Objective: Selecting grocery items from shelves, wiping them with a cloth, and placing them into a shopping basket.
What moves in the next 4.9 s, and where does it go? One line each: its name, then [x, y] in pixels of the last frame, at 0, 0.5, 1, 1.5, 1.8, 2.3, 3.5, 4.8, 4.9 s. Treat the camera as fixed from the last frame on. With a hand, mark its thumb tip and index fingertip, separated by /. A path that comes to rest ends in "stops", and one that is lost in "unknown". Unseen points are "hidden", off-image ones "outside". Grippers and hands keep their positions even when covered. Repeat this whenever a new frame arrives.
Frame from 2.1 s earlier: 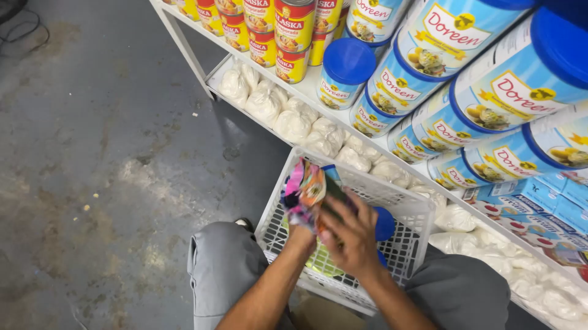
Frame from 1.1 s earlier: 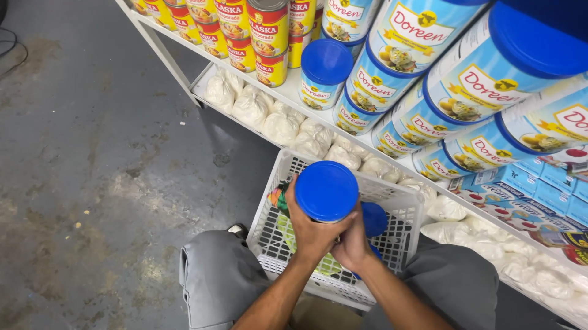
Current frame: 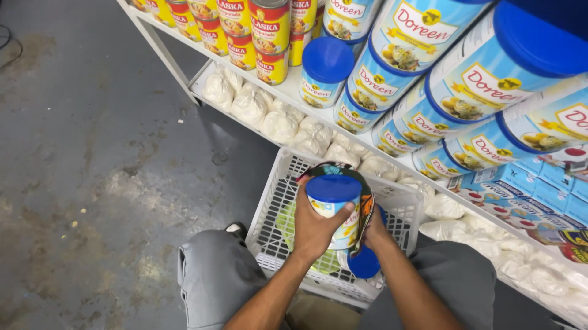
dark floral cloth: [360, 197] [348, 241] [336, 227] [349, 218] [299, 234] stops
blue-lidded Doreen can: [334, 209] [329, 204] [318, 182] [314, 190] [309, 195] [338, 198] [320, 39] [325, 77] [325, 77]
left hand: [352, 205]/[316, 177] [332, 211]/[309, 171] [321, 185]/[286, 169] [304, 183]/[289, 172] [325, 187]/[290, 164] [346, 206]/[335, 157] [332, 83]/[290, 41] [316, 94]/[303, 69] [314, 110]/[306, 89]
right hand: [360, 197]/[344, 195] [357, 202]/[327, 206] [322, 219]/[322, 204] [354, 201]/[339, 207] [351, 209]/[366, 181] [340, 226]/[343, 173] [316, 65]/outside [330, 186]/[326, 184] [349, 209]/[351, 203]

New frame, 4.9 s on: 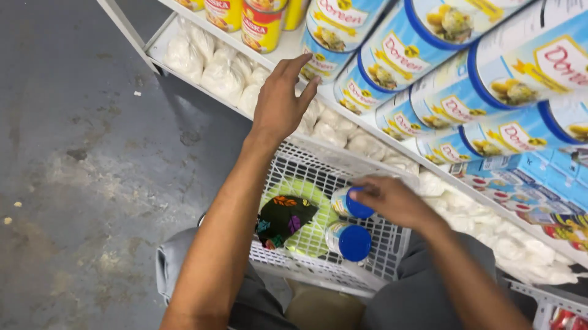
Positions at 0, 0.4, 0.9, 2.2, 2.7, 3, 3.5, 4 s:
dark floral cloth: [285, 220] [285, 220] [285, 220] [285, 220] [282, 216] [282, 218] [284, 227] [374, 224]
blue-lidded Doreen can: [353, 203] [353, 203] [353, 203] [345, 194] [311, 192] [308, 190] [306, 196] [322, 201]
white plastic basket: [327, 215] [327, 215] [322, 210] [314, 214] stops
left hand: [319, 81]/[309, 53] [328, 205]/[321, 190] [272, 242]/[259, 225] [271, 234]/[254, 217] [264, 227]/[271, 210] [269, 225]/[266, 217] [271, 225]/[267, 222] [308, 207]/[317, 204]
right hand: [354, 197]/[353, 188] [338, 233]/[343, 216] [318, 265]/[318, 243] [335, 211]/[347, 176] [305, 210]/[304, 178] [304, 201]/[310, 172] [306, 206]/[319, 171] [343, 195]/[331, 179]

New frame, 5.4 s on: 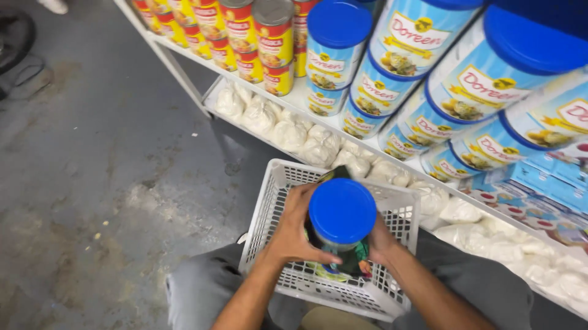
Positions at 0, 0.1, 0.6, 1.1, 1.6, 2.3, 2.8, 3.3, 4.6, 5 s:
dark floral cloth: [349, 257] [352, 263] [319, 196] [345, 182] [320, 231] [350, 199] [303, 240] [317, 208] [345, 180] [312, 233]
blue-lidded Doreen can: [341, 215] [336, 214] [324, 231] [331, 225] [306, 212] [328, 237] [301, 198] [295, 197] [341, 226] [316, 197]
left hand: [334, 255]/[322, 187] [345, 256]/[327, 183] [320, 207]/[315, 198] [338, 215]/[324, 197] [300, 204]/[328, 206] [296, 210]/[317, 206] [284, 194]/[326, 206] [273, 188]/[307, 194] [350, 233]/[333, 189] [318, 196]/[309, 184]
right hand: [363, 202]/[342, 205] [353, 210]/[336, 215] [330, 237]/[323, 213] [362, 203]/[335, 206] [332, 252]/[321, 218] [359, 208]/[325, 216] [311, 249]/[315, 221] [311, 215]/[317, 200] [368, 189]/[352, 186] [325, 253]/[313, 242]

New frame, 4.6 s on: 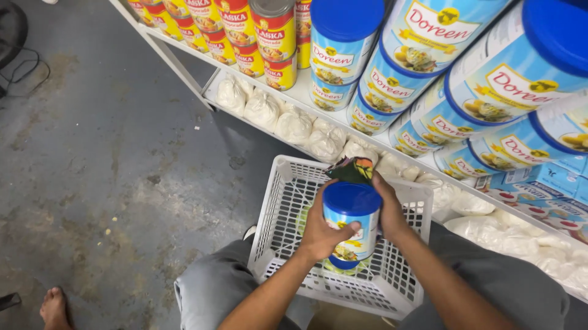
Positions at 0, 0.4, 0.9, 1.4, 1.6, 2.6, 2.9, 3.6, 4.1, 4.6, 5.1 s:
dark floral cloth: [353, 171] [321, 230] [341, 199] [326, 170] [371, 239] [343, 195] [352, 169] [387, 243] [360, 244] [352, 242] [347, 234]
blue-lidded Doreen can: [351, 221] [323, 191] [322, 187] [350, 215] [337, 215] [325, 190] [347, 211] [360, 221] [331, 203] [329, 190] [321, 186]
left hand: [360, 228]/[340, 182] [326, 191]/[315, 178] [335, 196]/[314, 173] [356, 233]/[343, 177] [338, 218]/[322, 174] [327, 180]/[313, 166] [355, 204]/[336, 173] [363, 231]/[348, 180] [339, 206]/[308, 169] [343, 193]/[302, 161] [338, 195]/[296, 158]
right hand: [377, 179]/[360, 176] [335, 250]/[323, 239] [347, 208]/[343, 187] [363, 199]/[351, 204] [363, 190]/[343, 201] [341, 210]/[339, 187] [371, 175]/[365, 161] [379, 184]/[357, 195] [363, 195]/[336, 197] [385, 200]/[347, 208] [356, 191]/[338, 196]

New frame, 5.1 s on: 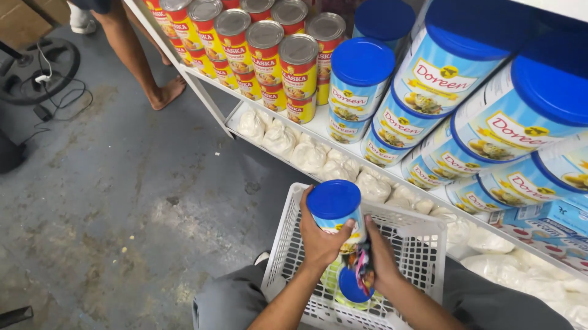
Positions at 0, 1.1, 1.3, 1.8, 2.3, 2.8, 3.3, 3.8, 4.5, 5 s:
dark floral cloth: [361, 264] [367, 203] [371, 213] [375, 216] [375, 227] [372, 231] [340, 188] [383, 227] [371, 239] [366, 261]
blue-lidded Doreen can: [337, 215] [365, 241] [362, 242] [364, 244] [357, 235] [353, 230] [358, 227] [345, 218] [333, 234] [340, 255]
left hand: [353, 224]/[314, 187] [374, 245]/[329, 187] [373, 253]/[336, 186] [378, 256]/[338, 191] [368, 250]/[327, 186] [369, 250]/[325, 184] [371, 254]/[335, 198] [374, 245]/[303, 196] [312, 236]/[339, 220] [368, 279]/[300, 242]
right hand: [371, 222]/[353, 226] [388, 210]/[368, 202] [380, 232]/[364, 210] [374, 209]/[366, 201] [371, 227]/[367, 215] [372, 241]/[361, 221] [385, 217]/[366, 216] [398, 213]/[367, 204] [346, 268]/[384, 225] [362, 257]/[356, 256]

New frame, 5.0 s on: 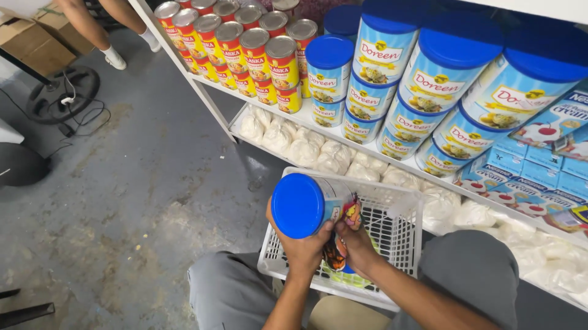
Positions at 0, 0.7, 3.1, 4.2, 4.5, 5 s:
dark floral cloth: [345, 229] [373, 227] [379, 232] [383, 228] [382, 223] [362, 212]
blue-lidded Doreen can: [311, 204] [332, 231] [346, 17] [351, 31] stops
blue-lidded Doreen can: [348, 269] [348, 269] [348, 269] [347, 236] [341, 218] [323, 219]
left hand: [333, 222]/[279, 197] [354, 241]/[303, 207] [349, 1]/outside [353, 245]/[333, 215] [348, 234]/[321, 194] [331, 224]/[315, 203]
right hand: [340, 224]/[337, 228] [372, 223]/[350, 221] [400, 225]/[394, 216] [381, 222]/[384, 216] [374, 221]/[366, 217] [357, 221]/[359, 203]

